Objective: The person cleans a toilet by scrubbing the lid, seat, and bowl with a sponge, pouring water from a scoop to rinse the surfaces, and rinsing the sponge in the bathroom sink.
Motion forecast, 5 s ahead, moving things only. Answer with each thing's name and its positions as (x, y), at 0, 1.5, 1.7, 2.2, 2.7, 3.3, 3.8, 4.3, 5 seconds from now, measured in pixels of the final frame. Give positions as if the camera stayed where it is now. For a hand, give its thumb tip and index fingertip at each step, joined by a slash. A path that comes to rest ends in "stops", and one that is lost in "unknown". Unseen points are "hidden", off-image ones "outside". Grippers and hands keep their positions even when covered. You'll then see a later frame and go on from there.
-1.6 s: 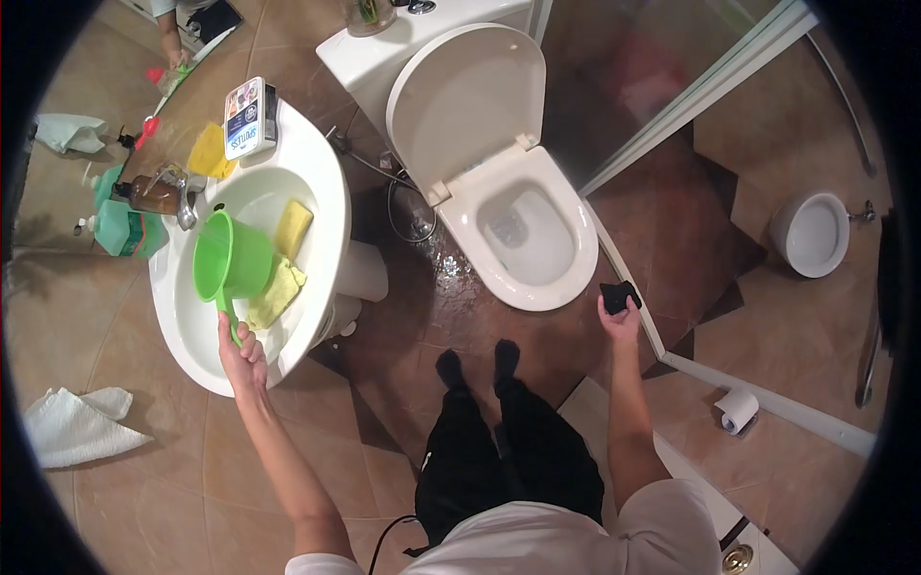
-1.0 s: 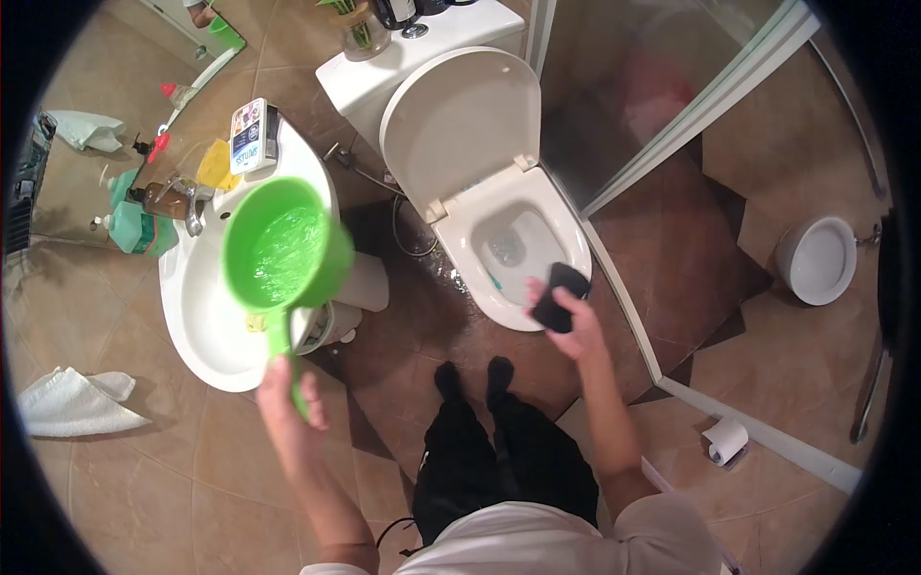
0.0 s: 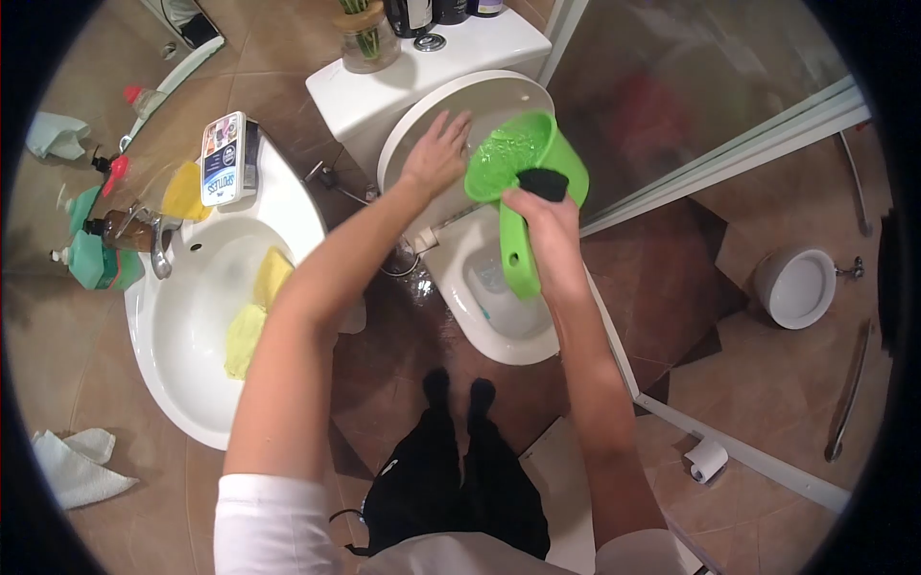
green plastic water scoop: (524, 168) (608, 123) (590, 114) (615, 192) (519, 205) (515, 228) (541, 202) (541, 193) (560, 300)
black scrubbing sponge: (543, 184) (661, 121) (626, 95) (667, 227) (546, 206) (539, 231) (589, 235) (571, 191) (577, 300)
left hand: (451, 162)/(457, 144) (495, 103)/(507, 95) (490, 102)/(502, 89) (458, 140)/(489, 121) (442, 166)/(469, 148) (405, 157)/(436, 133) (435, 159)/(459, 140) (447, 158)/(470, 143) (435, 228)/(442, 203)
right hand: (511, 193)/(516, 185) (643, 100)/(638, 107) (594, 91)/(590, 100) (661, 206)/(647, 205) (521, 214)/(516, 216) (516, 237)/(517, 232) (580, 225)/(567, 223) (556, 185)/(551, 189) (559, 297)/(557, 299)

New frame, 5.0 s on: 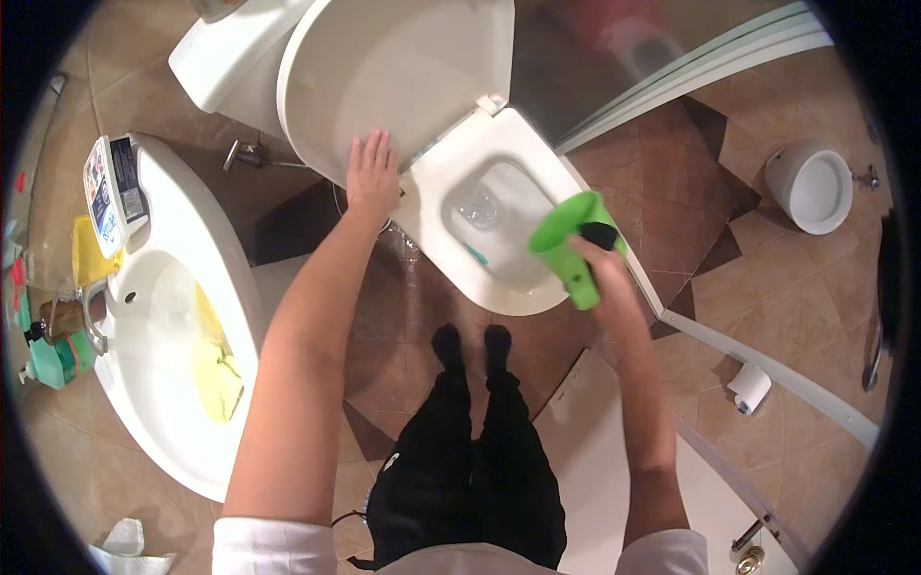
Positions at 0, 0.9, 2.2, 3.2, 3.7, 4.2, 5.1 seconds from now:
green plastic water scoop: (574, 240) (584, 275) (133, 432) hidden hidden (135, 418) (150, 411)
black scrubbing sponge: (597, 237) (616, 311) (402, 196) (400, 182) (459, 136) (497, 121) (409, 173)
left hand: (389, 176)/(391, 142) (384, 172)/(380, 141) (173, 430)/(181, 412) (181, 415)/(185, 400) (184, 409)/(188, 396) (182, 412)/(184, 396) (175, 432)/(174, 415)
right hand: (573, 237)/(570, 238) (597, 301)/(588, 292) (411, 202)/(402, 199) (420, 175)/(408, 167) (462, 150)/(461, 132) (478, 135)/(481, 122) (423, 177)/(418, 161)

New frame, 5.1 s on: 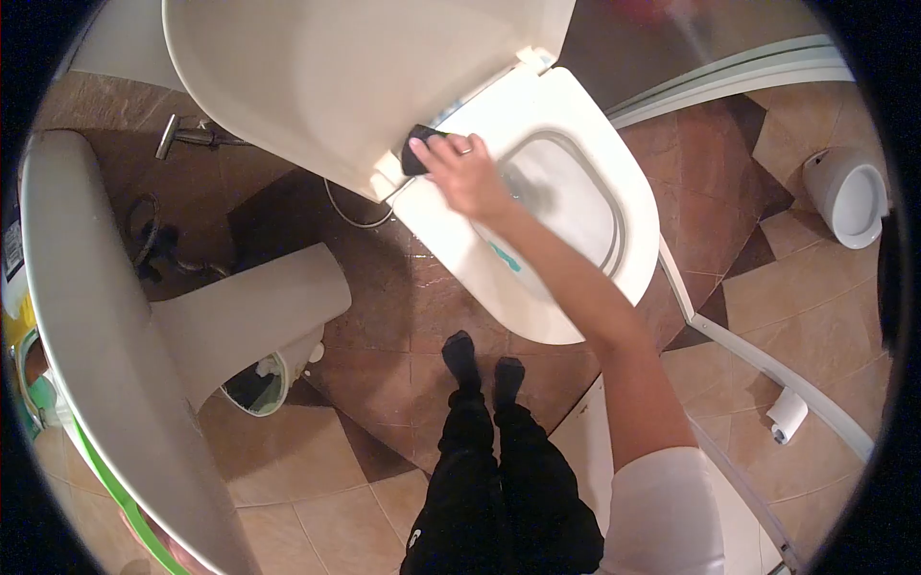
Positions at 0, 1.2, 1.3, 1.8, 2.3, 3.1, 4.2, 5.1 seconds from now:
green plastic water scoop: (112, 482) (137, 528) (131, 518) (143, 538) (117, 446) (124, 438) (115, 470) hidden
black scrubbing sponge: (422, 149) (476, 68) (414, 103) (431, 140) (479, 230) (503, 298) (574, 309) (605, 248)
left hand: (144, 507)/(140, 481) (139, 493)/(136, 469) (140, 490)/(137, 465) (142, 489)/(140, 466) (138, 505)/(132, 479) (156, 497)/(122, 472) (118, 490)/(139, 506) unknown
right hand: (442, 155)/(436, 132) (466, 71)/(463, 82) (435, 88)/(428, 104) (458, 144)/(443, 120) (502, 243)/(476, 220) (531, 313)/(500, 292) (575, 324)/(570, 303) (609, 262)/(594, 244)

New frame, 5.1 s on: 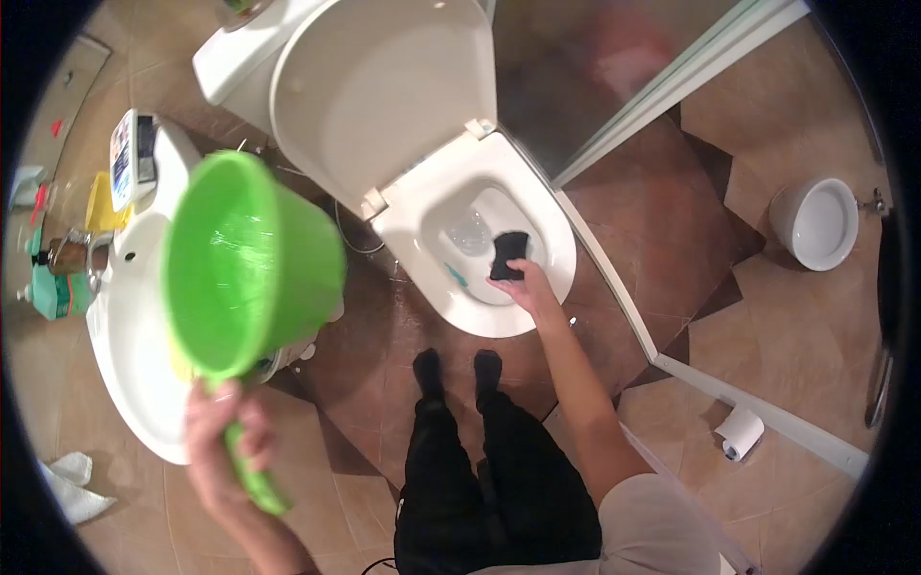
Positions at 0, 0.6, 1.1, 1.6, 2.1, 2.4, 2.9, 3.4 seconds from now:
green plastic water scoop: (250, 273) (420, 192) (389, 152) (460, 132) (413, 126) (355, 122) (154, 182) (126, 359)
black scrubbing sponge: (508, 254) (453, 168) (437, 149) (501, 133) (507, 152) (413, 152) (438, 118) (227, 218)
left hand: (227, 384)/(234, 356) (454, 231)/(400, 198) (439, 184)/(360, 168) (494, 195)/(462, 135) (453, 182)/(398, 136) (416, 194)/(368, 139) (209, 296)/(121, 269) (129, 380)/(134, 371)
right hand: (508, 263)/(503, 253) (449, 160)/(440, 165) (444, 135)/(426, 143) (473, 121)/(461, 125) (509, 136)/(502, 143) (429, 129)/(418, 137) (434, 113)/(430, 113) (238, 227)/(208, 204)

